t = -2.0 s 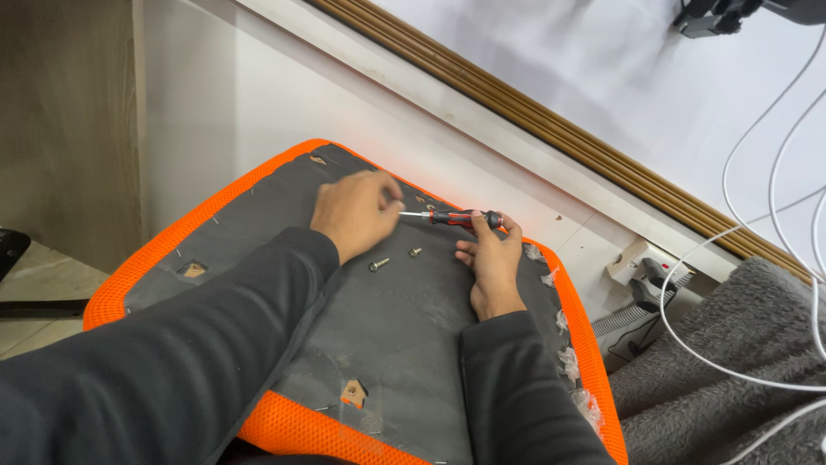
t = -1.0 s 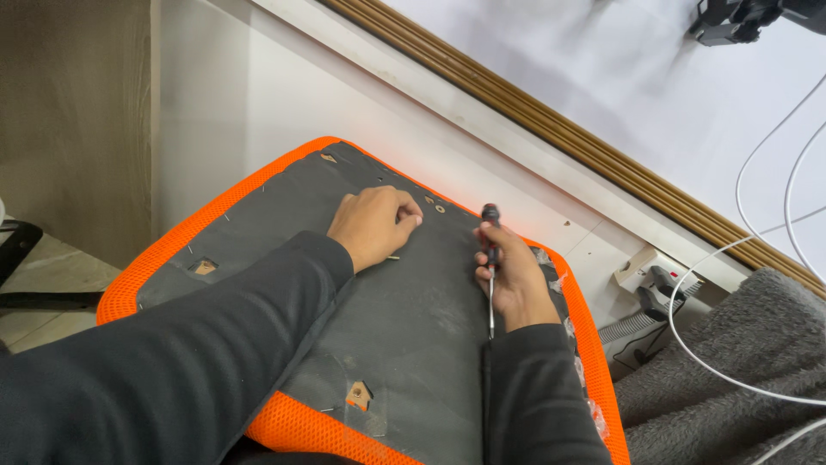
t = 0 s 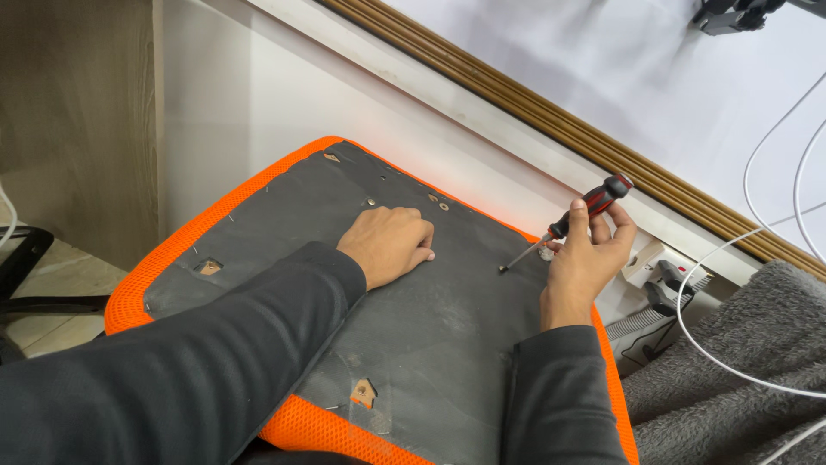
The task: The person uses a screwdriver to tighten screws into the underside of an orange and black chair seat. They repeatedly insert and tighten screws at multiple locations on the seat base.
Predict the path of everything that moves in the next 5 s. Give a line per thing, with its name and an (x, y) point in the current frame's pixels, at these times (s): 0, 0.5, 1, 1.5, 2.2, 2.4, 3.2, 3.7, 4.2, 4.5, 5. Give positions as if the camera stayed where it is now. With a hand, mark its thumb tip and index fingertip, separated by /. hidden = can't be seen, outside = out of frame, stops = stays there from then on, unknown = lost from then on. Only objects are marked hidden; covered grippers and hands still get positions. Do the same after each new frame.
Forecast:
red and black screwdriver: (568, 222) (571, 217) (567, 215) (560, 213) (565, 216) (566, 218) (561, 213) (560, 210) (558, 204) (550, 199) (571, 200)
left hand: (430, 255)/(418, 249) (446, 233)/(437, 227) (452, 222)/(434, 219) (420, 209)/(402, 214) (416, 223)/(402, 212) (417, 223)/(403, 212) (418, 224)/(403, 213) (425, 219)/(413, 215) (496, 268)/(498, 250) (500, 261)/(500, 255) (504, 269)/(494, 259)
right hand: (579, 203)/(602, 202) (581, 198)/(608, 196) (553, 207)/(590, 198) (548, 213)/(573, 203) (548, 212)/(576, 220) (551, 213)/(571, 219) (546, 214)/(558, 216) (545, 213)/(567, 219) (547, 207)/(545, 208) (543, 209)/(559, 205) (558, 205)/(568, 208)

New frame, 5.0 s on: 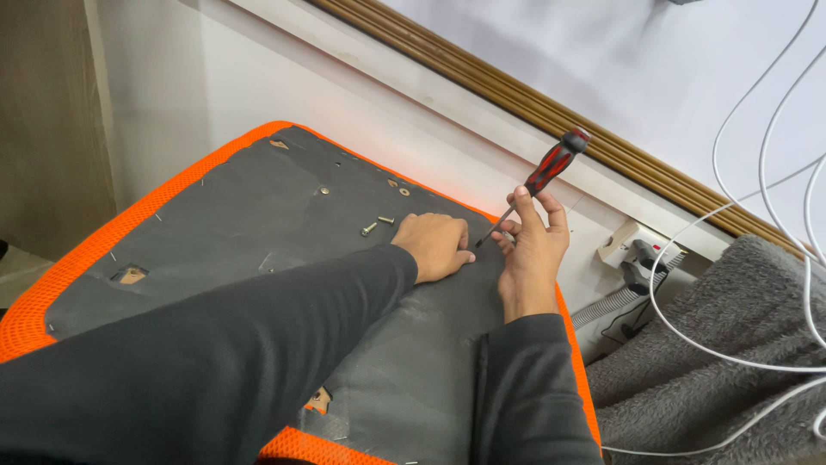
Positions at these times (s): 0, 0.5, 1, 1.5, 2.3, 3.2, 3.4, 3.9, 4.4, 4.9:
red and black screwdriver: (533, 185) (495, 213) (416, 213) (417, 221) (420, 225) (419, 224) (420, 224) (419, 223) (415, 221) (411, 210)
left hand: (468, 259)/(459, 250) (464, 243)/(455, 246) (436, 196)/(429, 181) (433, 210)/(421, 181) (435, 217)/(432, 194) (431, 212)/(429, 191) (432, 214)/(428, 191) (431, 212)/(428, 190) (422, 204)/(423, 188) (417, 189)/(422, 175)
right hand: (519, 191)/(530, 194) (492, 204)/(495, 211) (435, 219)/(438, 213) (464, 250)/(472, 254) (454, 249)/(465, 244) (458, 245)/(465, 251) (453, 242)/(472, 244) (457, 248)/(473, 254) (462, 253)/(471, 260) (461, 250)/(466, 250)

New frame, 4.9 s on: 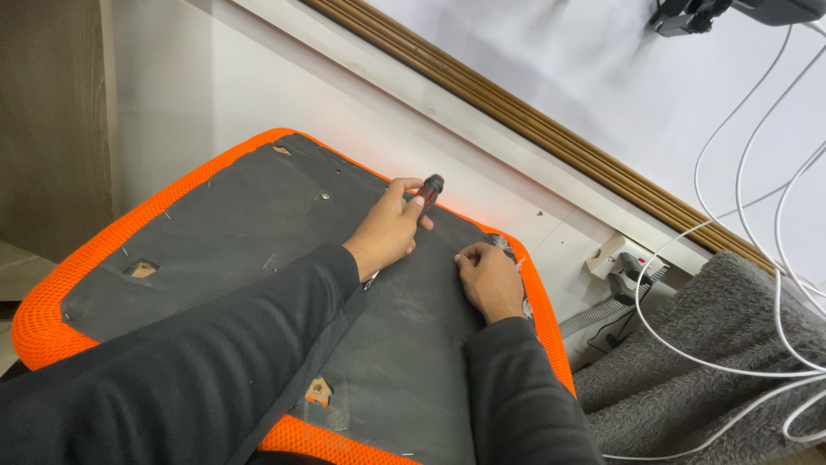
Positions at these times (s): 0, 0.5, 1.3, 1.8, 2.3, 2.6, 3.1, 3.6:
red and black screwdriver: (413, 220) (342, 180) (355, 195) stops
left hand: (420, 200)/(424, 187) (325, 155)/(331, 146) (365, 192)/(340, 150) (368, 196)/(348, 147) (367, 199)/(348, 148) (368, 197)/(349, 148) (368, 198)/(352, 150) (366, 191)/(355, 152)
right hand: (459, 259)/(463, 259) (456, 252)/(458, 247) (459, 252)/(456, 248) (452, 252)/(458, 235) (455, 253)/(468, 247) (456, 251)/(455, 240) (452, 255)/(467, 249) (452, 257)/(468, 259)

